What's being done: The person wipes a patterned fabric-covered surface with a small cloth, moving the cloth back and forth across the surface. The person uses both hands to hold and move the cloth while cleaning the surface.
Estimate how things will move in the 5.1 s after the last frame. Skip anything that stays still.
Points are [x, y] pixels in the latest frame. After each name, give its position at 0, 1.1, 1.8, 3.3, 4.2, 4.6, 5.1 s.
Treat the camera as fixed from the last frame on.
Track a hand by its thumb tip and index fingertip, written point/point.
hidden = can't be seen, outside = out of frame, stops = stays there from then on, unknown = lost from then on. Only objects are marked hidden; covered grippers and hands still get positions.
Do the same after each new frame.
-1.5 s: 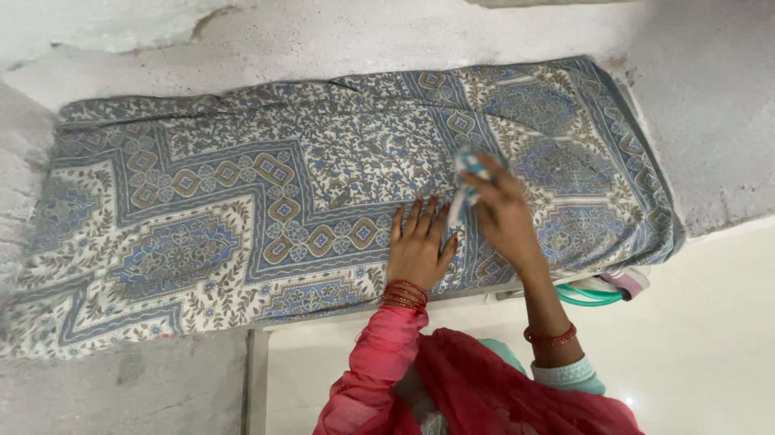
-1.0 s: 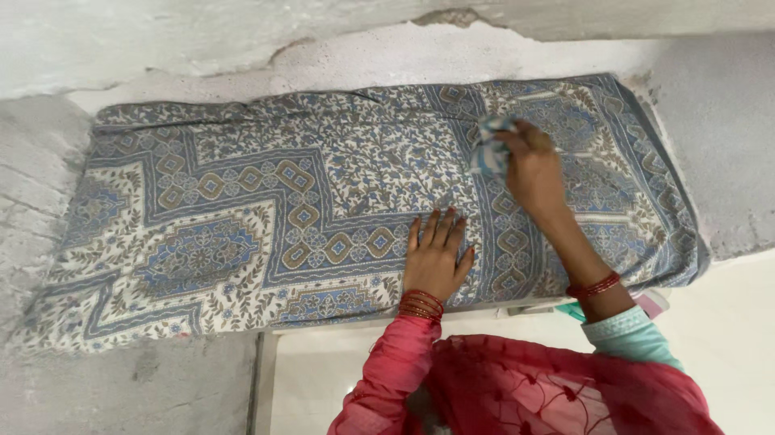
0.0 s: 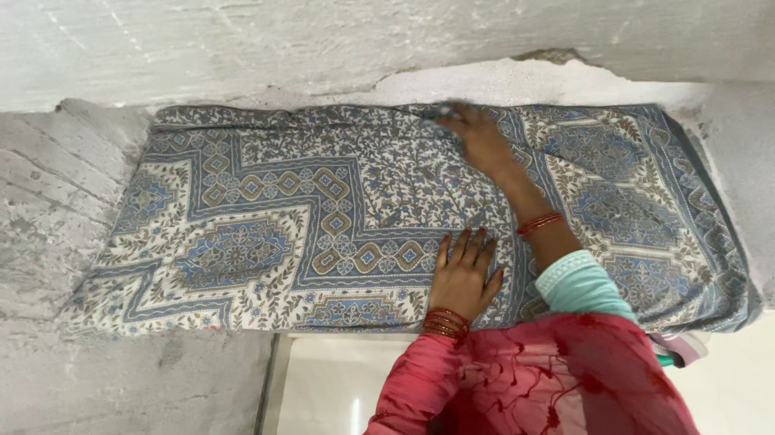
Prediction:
small blue and white striped cloth: [448, 114] [628, 131] [620, 203] [591, 272] [621, 229] [594, 182] [582, 153]
left hand: [500, 269]/[492, 239] [500, 272]/[491, 243] [502, 276]/[494, 248] [552, 297]/[548, 261] [578, 297]/[580, 263] [578, 291]/[579, 258] [578, 289]/[578, 255]
right hand: [466, 139]/[434, 123] [598, 169]/[606, 131] [629, 240]/[627, 205] [610, 313]/[603, 282] [621, 262]/[615, 230] [609, 216]/[596, 184] [595, 154]/[593, 143]

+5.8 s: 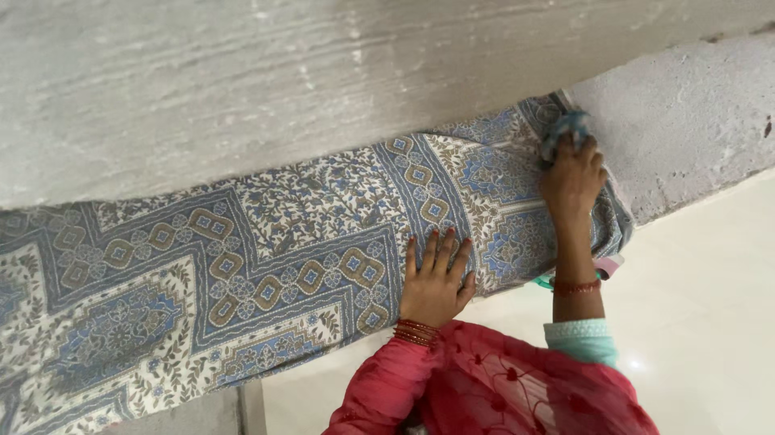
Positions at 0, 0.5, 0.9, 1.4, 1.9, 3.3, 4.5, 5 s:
small blue and white striped cloth: [567, 133] [496, 207] [517, 201] [471, 204] [381, 204] [496, 158] [477, 232] [364, 258]
left hand: [470, 270]/[464, 238] [469, 277]/[461, 247] [468, 283]/[462, 250] [384, 272]/[378, 247] [379, 275]/[357, 242] [375, 278]/[365, 258] [374, 280]/[362, 258] [350, 291]/[336, 264]
right hand: [545, 157]/[570, 135] [501, 241]/[498, 206] [508, 235]/[503, 203] [475, 240]/[466, 209] [384, 242]/[362, 217] [492, 184]/[501, 155] [490, 253]/[488, 230] [378, 284]/[358, 262]

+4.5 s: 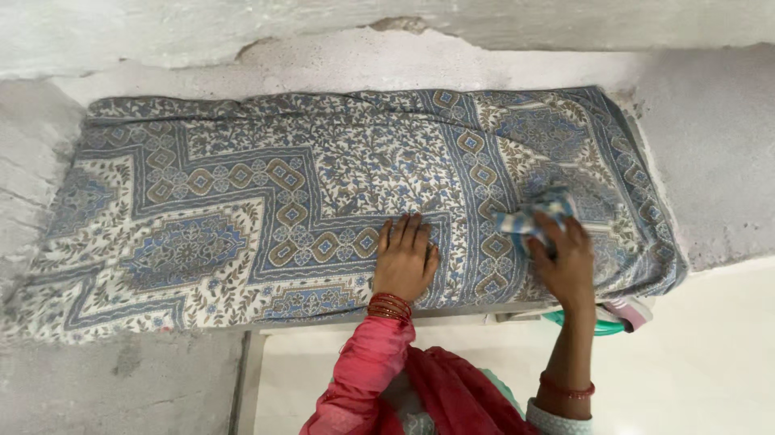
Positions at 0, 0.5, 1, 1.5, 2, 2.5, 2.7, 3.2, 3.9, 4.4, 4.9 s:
small blue and white striped cloth: [535, 221] [429, 223] [379, 186] [306, 179] [234, 171] [178, 189] [172, 185] [132, 178] [70, 186] [35, 290] [17, 330]
left hand: [432, 247]/[423, 225] [411, 251]/[401, 224] [329, 252]/[318, 234] [327, 249]/[312, 233] [312, 254]/[280, 230] [304, 252]/[250, 252] [303, 255]/[248, 253] [304, 255]/[248, 253] [294, 251]/[272, 242] [287, 253]/[259, 248] [278, 265]/[243, 262]
right hand: [544, 242]/[546, 220] [436, 250]/[424, 225] [384, 215]/[369, 191] [307, 187]/[295, 161] [246, 184]/[226, 164] [200, 196]/[174, 191] [200, 211]/[170, 207] [173, 200]/[140, 198] [118, 202]/[81, 194] [67, 272]/[37, 280] [51, 321]/[14, 337]

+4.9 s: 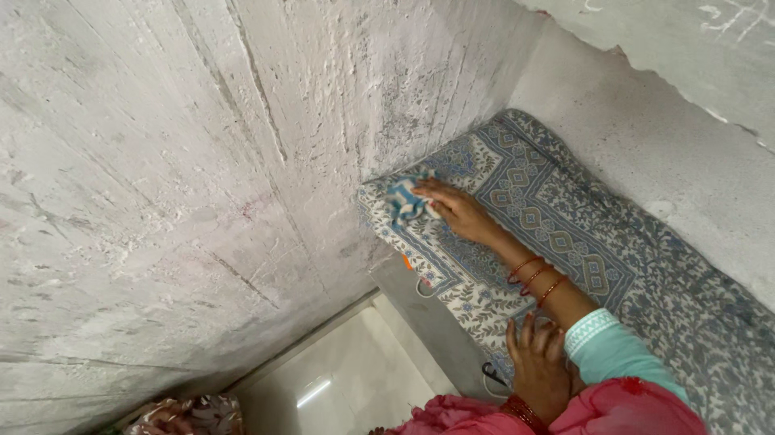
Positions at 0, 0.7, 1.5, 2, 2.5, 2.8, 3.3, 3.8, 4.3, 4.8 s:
small blue and white striped cloth: [409, 201] [451, 234] [505, 296] [553, 337] [600, 375] [620, 378] [646, 408] [636, 410] [604, 368] [585, 295]
left hand: [571, 360]/[561, 332] [571, 370]/[565, 343] [577, 380]/[572, 350] [606, 396]/[585, 355] [618, 412]/[597, 353] [621, 411]/[600, 356] [621, 412]/[607, 369] [603, 397]/[598, 362] [528, 338]/[529, 317] [531, 335]/[531, 310]
right hand: [423, 215]/[405, 202] [477, 250]/[458, 238] [531, 313]/[509, 293] [585, 351]/[571, 329] [616, 390]/[607, 362] [621, 412]/[613, 387] outside/[648, 412] outside/[640, 413] [593, 384]/[603, 360] [591, 321]/[591, 295]

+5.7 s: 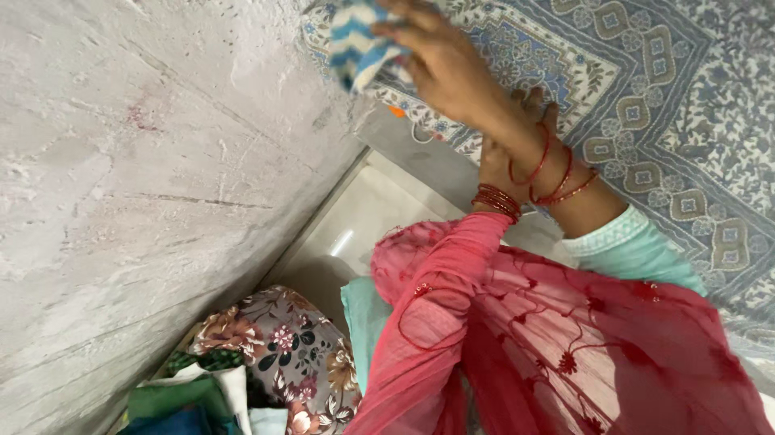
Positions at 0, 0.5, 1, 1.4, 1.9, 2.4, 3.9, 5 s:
small blue and white striped cloth: [362, 45] [347, 24] [506, 32] [602, 37] [634, 113] [638, 178] outside outside
left hand: [560, 148]/[552, 104] [564, 154]/[553, 110] [554, 139]/[552, 106] [554, 145]/[556, 111] [554, 148]/[557, 116] [552, 151]/[557, 118] [682, 283]/[703, 246] [716, 266]/[737, 238]
right hand: [410, 60]/[391, 34] [385, 57]/[363, 39] [635, 12]/outside [619, 59]/[630, 34] [626, 162]/[634, 117] [620, 219]/[630, 178] [730, 329]/[765, 297] outside

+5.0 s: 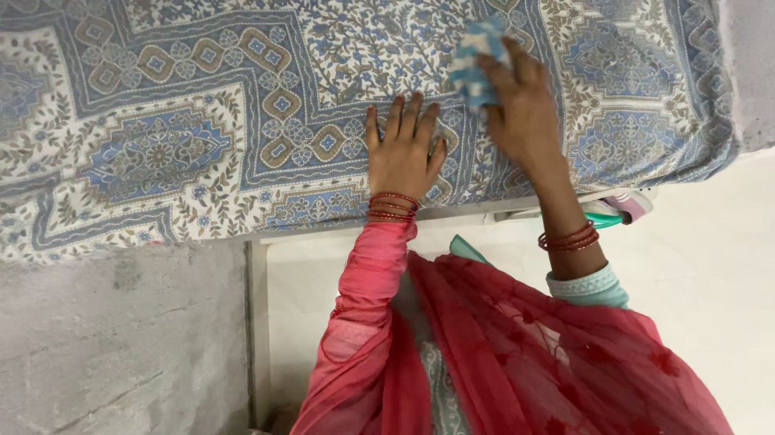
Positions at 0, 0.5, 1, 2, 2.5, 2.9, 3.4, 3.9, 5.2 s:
small blue and white striped cloth: [480, 63] [463, 17] [537, 17] [664, 16] [689, 49] [616, 49] [585, 0] [616, 1] [579, 22]
right hand: [492, 104]/[480, 62] [465, 62]/[462, 19] unknown

